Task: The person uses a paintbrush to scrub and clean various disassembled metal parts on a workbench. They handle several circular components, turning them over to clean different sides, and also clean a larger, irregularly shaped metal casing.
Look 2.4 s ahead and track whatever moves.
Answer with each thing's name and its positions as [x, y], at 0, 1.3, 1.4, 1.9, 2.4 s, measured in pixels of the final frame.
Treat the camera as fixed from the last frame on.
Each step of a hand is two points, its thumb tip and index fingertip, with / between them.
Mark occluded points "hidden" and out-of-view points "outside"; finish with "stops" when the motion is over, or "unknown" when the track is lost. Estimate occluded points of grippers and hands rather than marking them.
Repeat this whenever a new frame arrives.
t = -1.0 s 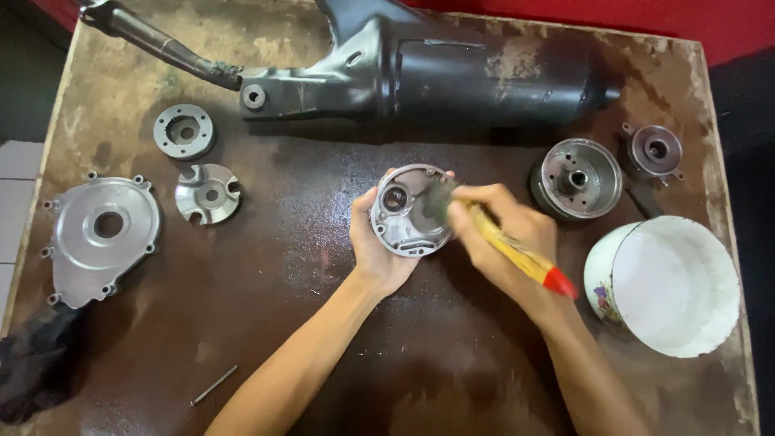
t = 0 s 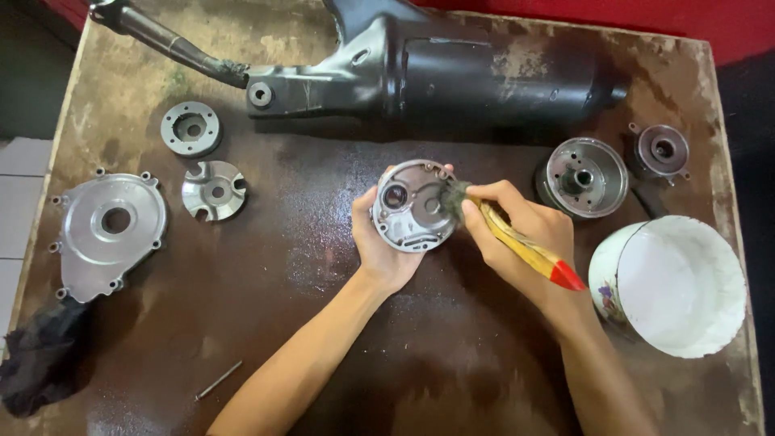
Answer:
round silver metal cover: [417, 206] [430, 213] [432, 216] [434, 219] [436, 222]
yellow paintbrush with red tip: [512, 237] [500, 257] [492, 260] [494, 263] [475, 272]
left hand: [371, 184]/[424, 165] [389, 187]/[437, 174] [389, 189]/[431, 178] [394, 194]/[428, 179] [398, 196]/[429, 182]
right hand: [456, 221]/[459, 205] [447, 226]/[449, 212] [440, 234]/[442, 219] [440, 231]/[443, 216] [437, 229]/[445, 206]

